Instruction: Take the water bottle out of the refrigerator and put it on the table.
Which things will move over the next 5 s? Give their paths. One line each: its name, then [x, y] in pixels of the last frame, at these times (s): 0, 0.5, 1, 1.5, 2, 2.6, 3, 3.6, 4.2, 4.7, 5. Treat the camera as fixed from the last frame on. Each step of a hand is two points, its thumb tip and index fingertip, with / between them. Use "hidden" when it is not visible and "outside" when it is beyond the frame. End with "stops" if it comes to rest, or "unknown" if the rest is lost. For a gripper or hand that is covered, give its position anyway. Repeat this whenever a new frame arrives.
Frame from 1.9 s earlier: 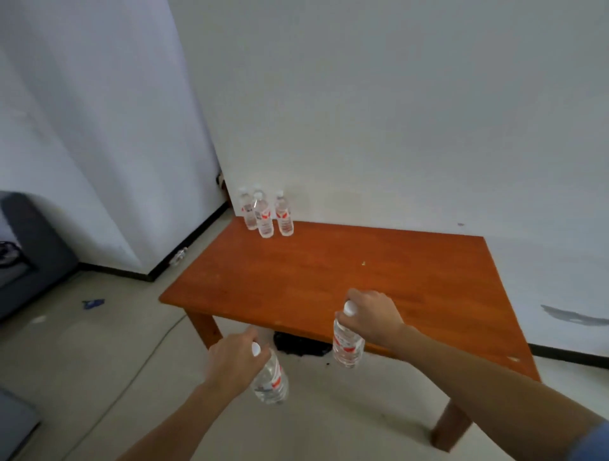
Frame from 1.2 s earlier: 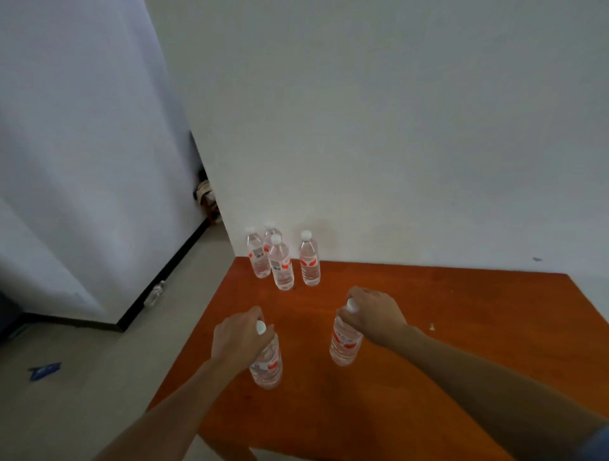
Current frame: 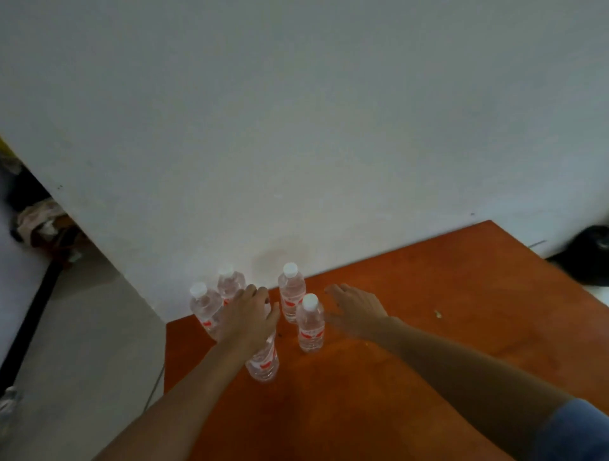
left hand: [278, 296]/[268, 298] [563, 355]/[543, 346] outside outside unknown
right hand: [318, 312]/[324, 286] outside outside unknown

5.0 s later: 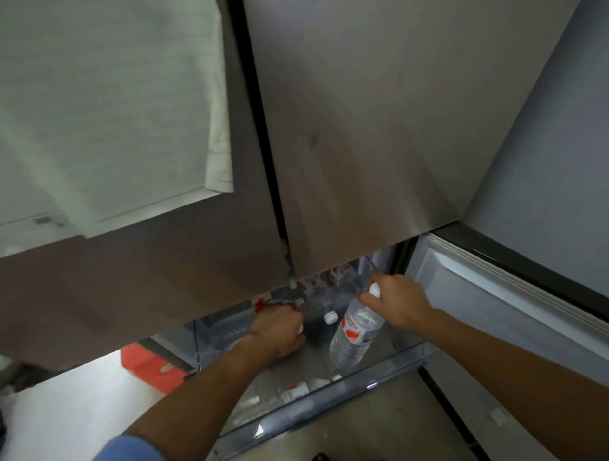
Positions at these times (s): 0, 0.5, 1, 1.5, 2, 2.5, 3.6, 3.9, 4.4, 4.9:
clear water bottle with red label: [356, 331] [348, 347] outside hidden hidden hidden hidden hidden hidden hidden
clear water bottle with red label: [240, 344] [255, 383] outside hidden hidden hidden hidden hidden hidden hidden
left hand: [300, 331]/[300, 312] [244, 339]/[225, 337] outside unknown
right hand: [358, 288]/[369, 282] [327, 299]/[339, 290] outside unknown

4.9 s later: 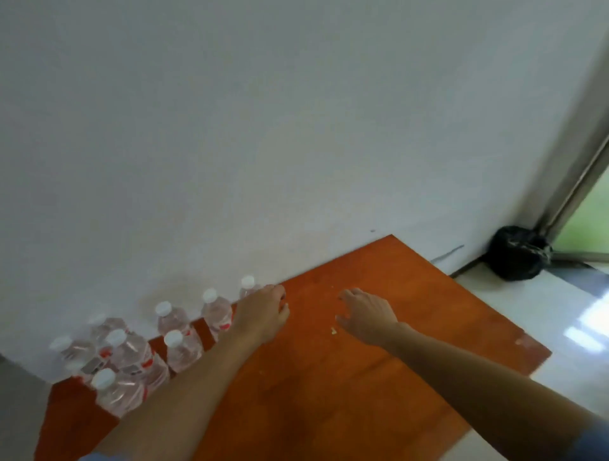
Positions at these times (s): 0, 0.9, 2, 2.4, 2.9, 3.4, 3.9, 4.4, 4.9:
left hand: [288, 298]/[284, 296] outside unknown
right hand: [334, 311]/[337, 291] outside unknown

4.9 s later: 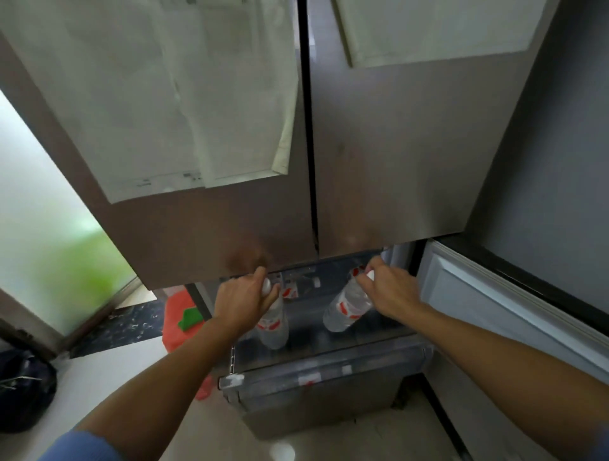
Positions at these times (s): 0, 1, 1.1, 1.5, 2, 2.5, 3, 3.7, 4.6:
clear water bottle with red label: [348, 306] outside outside hidden hidden hidden hidden hidden hidden
right hand: [361, 271]/[371, 271] outside unknown

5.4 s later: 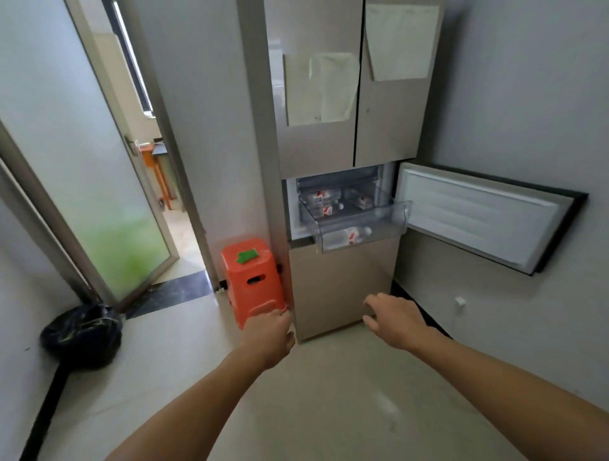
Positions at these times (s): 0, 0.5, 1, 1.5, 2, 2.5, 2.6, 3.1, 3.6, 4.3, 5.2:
clear water bottle with red label: [362, 201] [362, 201] [362, 201] [362, 201] [365, 199] [369, 200] [370, 200] [372, 200] [373, 194] [376, 187] [354, 231]
clear water bottle with red label: [324, 210] [324, 210] [324, 210] [324, 210] [324, 210] [324, 210] [324, 210] [324, 210] [324, 209] [337, 197] [327, 271]
left hand: [294, 330]/[288, 325] [342, 249]/[338, 247] [343, 210]/[338, 211] [340, 208]/[335, 212] [338, 210]/[335, 215] [347, 206]/[342, 207] [351, 204]/[346, 205] [341, 208]/[343, 202] [345, 211]/[345, 211] [340, 179]/[331, 181] [317, 233]/[307, 244]
right hand: [362, 312]/[366, 303] [395, 249]/[397, 245] [375, 199]/[375, 196] [369, 198]/[373, 194] [369, 206]/[369, 196] [372, 207]/[374, 199] [376, 205]/[377, 198] [379, 208]/[380, 200] [378, 198]/[382, 191] [371, 176]/[376, 175] [334, 215]/[324, 211]

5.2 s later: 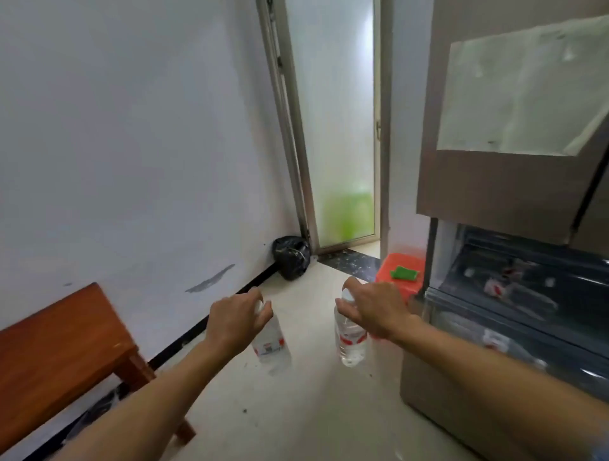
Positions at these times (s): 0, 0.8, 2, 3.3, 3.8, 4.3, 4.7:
clear water bottle with red label: [351, 333] outside outside outside hidden hidden hidden
clear water bottle with red label: [270, 342] outside outside outside hidden hidden hidden
left hand: [272, 298]/[259, 301] outside outside outside outside [96, 413]/[111, 403] [241, 364]/[245, 358]
right hand: [335, 294]/[345, 281] outside/[1, 406] outside outside outside outside [268, 445]/[291, 443]

